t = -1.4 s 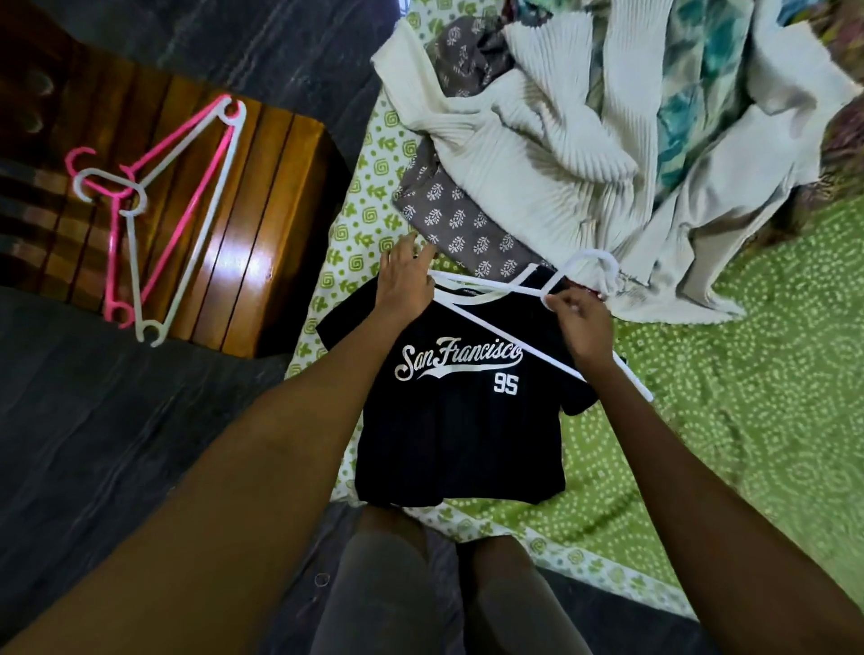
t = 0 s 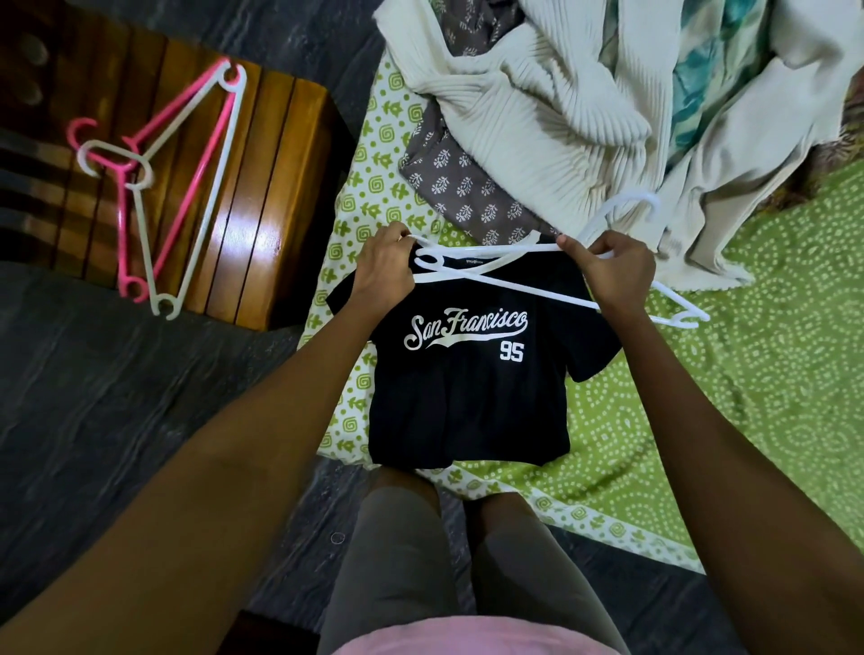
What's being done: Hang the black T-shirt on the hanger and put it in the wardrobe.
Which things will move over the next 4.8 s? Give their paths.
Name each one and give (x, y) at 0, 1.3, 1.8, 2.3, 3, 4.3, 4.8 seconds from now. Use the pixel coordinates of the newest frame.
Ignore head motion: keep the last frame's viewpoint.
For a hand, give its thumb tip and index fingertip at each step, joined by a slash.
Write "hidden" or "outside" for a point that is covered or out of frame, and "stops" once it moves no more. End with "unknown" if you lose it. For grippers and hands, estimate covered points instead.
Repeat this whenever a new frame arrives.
black San Francisco T-shirt: (468, 358) (468, 366) (463, 364) (466, 367) (476, 391) outside (860, 507)
white plastic hanger: (567, 267) (408, 270) (399, 260) (429, 282) (458, 308) hidden hidden
left hand: (395, 260)/(408, 242) (412, 251)/(392, 280) (407, 238)/(372, 270) (429, 260)/(403, 284) (489, 277)/(445, 294) unknown
right hand: (564, 233)/(590, 264) (543, 237)/(533, 239) (499, 269)/(513, 271) (566, 258)/(564, 263) (514, 305)/(514, 292) unknown

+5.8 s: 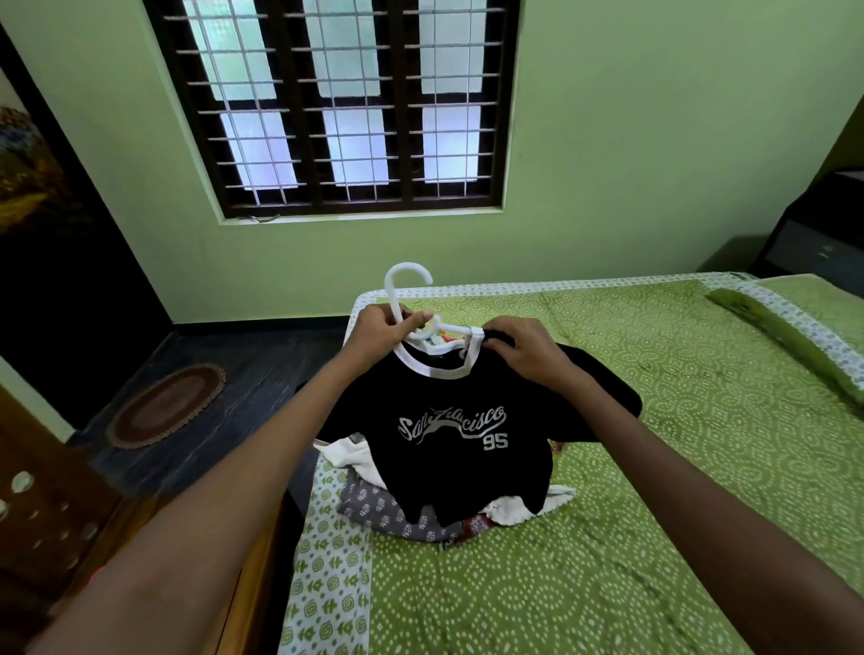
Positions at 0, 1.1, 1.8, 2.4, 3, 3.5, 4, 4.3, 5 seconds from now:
black San Francisco T-shirt: (459, 432) (449, 427) (459, 421) (454, 426) (466, 401) (559, 434) (833, 553) outside outside
white plastic hanger: (432, 344) (456, 314) (453, 311) (446, 312) (465, 299) (588, 308) outside outside hidden
left hand: (430, 316)/(414, 331) (397, 313)/(400, 307) (397, 315)/(402, 312) (392, 311)/(396, 314) (366, 326)/(368, 320) (535, 299)/(536, 295) (781, 351)/(783, 361) outside unknown
right hand: (486, 341)/(481, 335) (534, 336)/(526, 322) (518, 315)/(513, 308) (536, 330)/(530, 319) (559, 322)/(553, 314) (706, 361)/(699, 358) outside outside unknown

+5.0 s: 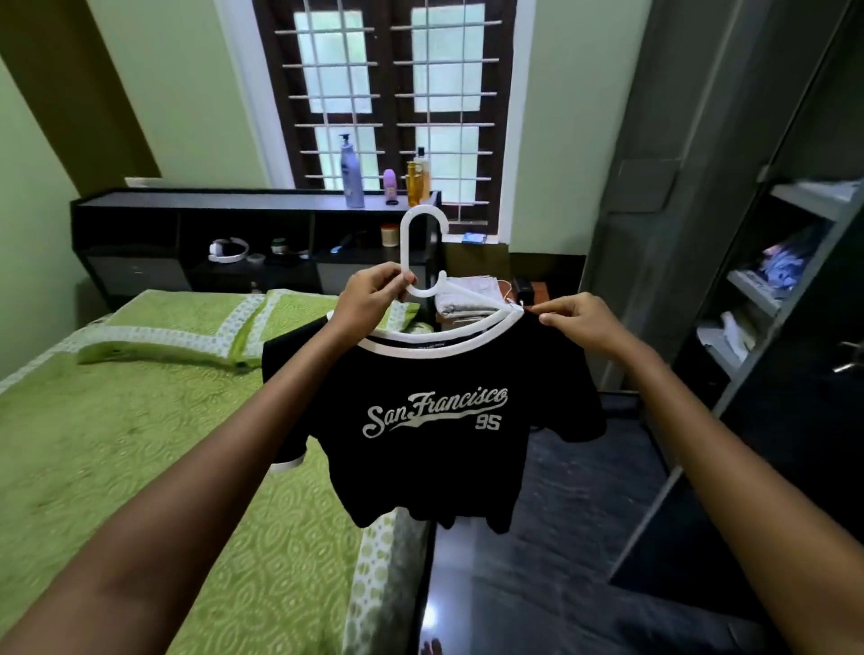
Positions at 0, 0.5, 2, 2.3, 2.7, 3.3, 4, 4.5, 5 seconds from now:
black San Francisco T-shirt: (435, 425) (505, 319) (706, 226) (742, 211) outside outside outside outside outside
white plastic hanger: (429, 305) (508, 229) (788, 147) (858, 122) outside outside outside outside outside
left hand: (406, 276)/(411, 289) (497, 210)/(499, 218) (800, 126)/(801, 135) outside outside outside outside outside outside
right hand: (538, 317)/(531, 309) (564, 246)/(563, 243) (807, 180)/(814, 175) outside outside outside outside outside outside

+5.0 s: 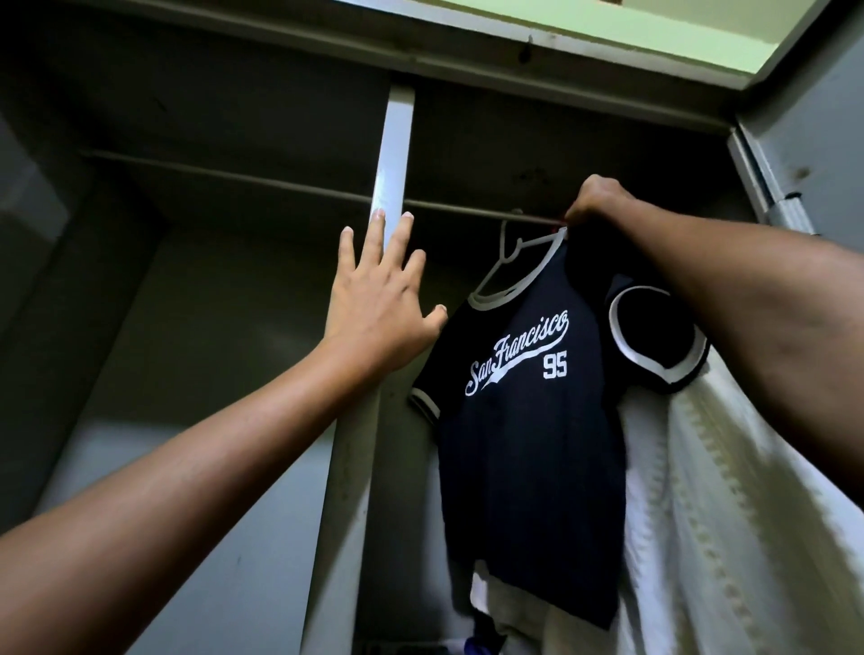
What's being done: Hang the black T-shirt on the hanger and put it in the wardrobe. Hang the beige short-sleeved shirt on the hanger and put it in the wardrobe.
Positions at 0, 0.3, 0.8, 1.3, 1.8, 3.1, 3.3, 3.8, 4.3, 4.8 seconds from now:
black San Francisco T-shirt: (537, 412) (556, 414) (571, 425) (560, 432) (561, 423) outside outside hidden hidden hidden
white plastic hanger: (514, 262) (526, 259) (560, 260) (546, 262) (544, 260) hidden hidden hidden hidden hidden
left hand: (446, 294)/(421, 237) (445, 293)/(421, 237) (441, 295)/(417, 238) (441, 299)/(417, 251) (430, 296)/(414, 256) unknown
right hand: (560, 226)/(574, 216) (576, 221)/(591, 211) (613, 227)/(628, 216) (605, 224)/(608, 223) (620, 226)/(640, 216) unknown

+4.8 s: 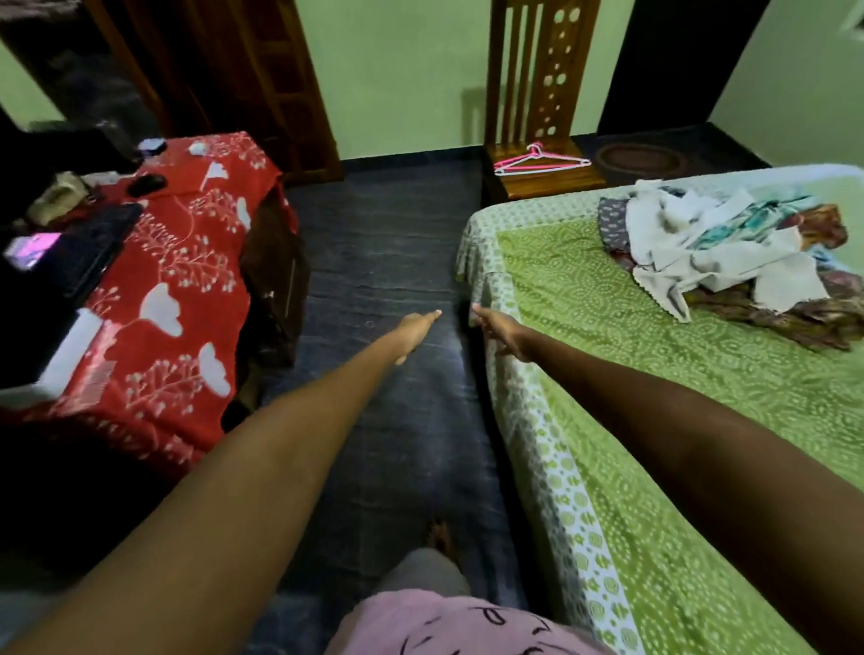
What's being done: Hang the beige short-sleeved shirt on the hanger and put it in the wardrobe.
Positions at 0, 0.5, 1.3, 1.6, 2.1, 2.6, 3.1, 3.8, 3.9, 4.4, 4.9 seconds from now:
white plastic hanger: (541, 162) (541, 162) (541, 162) (541, 162) (541, 162) (534, 169) (572, 207) (581, 317) (573, 326) (576, 352) (576, 352)
beige short-sleeved shirt: (736, 273) (736, 273) (736, 273) (736, 273) (736, 273) (736, 273) (736, 273) (736, 273) (736, 273) (719, 265) (660, 252)
left hand: (439, 312)/(427, 327) (483, 201)/(474, 216) (548, 132)/(539, 148) (530, 133)/(526, 145) (506, 161)/(500, 165) (501, 171)/(496, 177) (528, 179)/(526, 182) (559, 237)/(558, 238) (558, 244)/(559, 242) (600, 240)/(598, 242) (604, 242)/(611, 250)
right hand: (473, 309)/(465, 327) (529, 200)/(536, 220) (570, 140)/(572, 159) (551, 131)/(552, 152) (524, 160)/(520, 168) (525, 164)/(525, 175) (560, 189)/(556, 186) (570, 259)/(564, 250) (596, 263)/(590, 258) (673, 261)/(675, 260) (625, 251)/(615, 248)

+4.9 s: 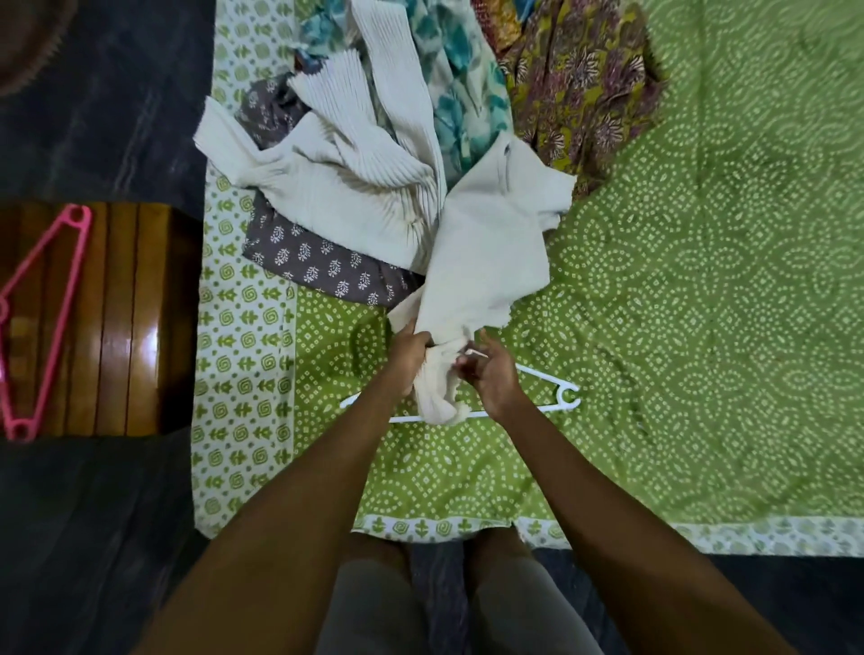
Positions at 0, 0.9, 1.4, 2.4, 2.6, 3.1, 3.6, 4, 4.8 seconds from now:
white plastic hanger: (520, 389) (520, 389) (520, 389) (513, 422) (510, 433) (591, 393) (493, 309) (474, 310) (408, 264)
beige short-sleeved shirt: (486, 257) (369, 377) (371, 380) (373, 371) (378, 375) (382, 380) (376, 380) (376, 373) (359, 370)
left hand: (430, 346)/(439, 332) (321, 403)/(331, 407) (304, 374)/(295, 369) (397, 431)/(356, 416) (455, 473)/(420, 460) (450, 472)/(439, 480) (358, 376)/(346, 361) (319, 292)/(318, 287) (284, 310)/(288, 285)
right hand: (480, 329)/(469, 345) (383, 367)/(386, 370) (394, 285)/(398, 289) (509, 398)/(513, 414) (502, 406)/(504, 430) (619, 404)/(610, 405) (500, 304)/(492, 310) (454, 286)/(453, 296) (380, 238)/(371, 243)

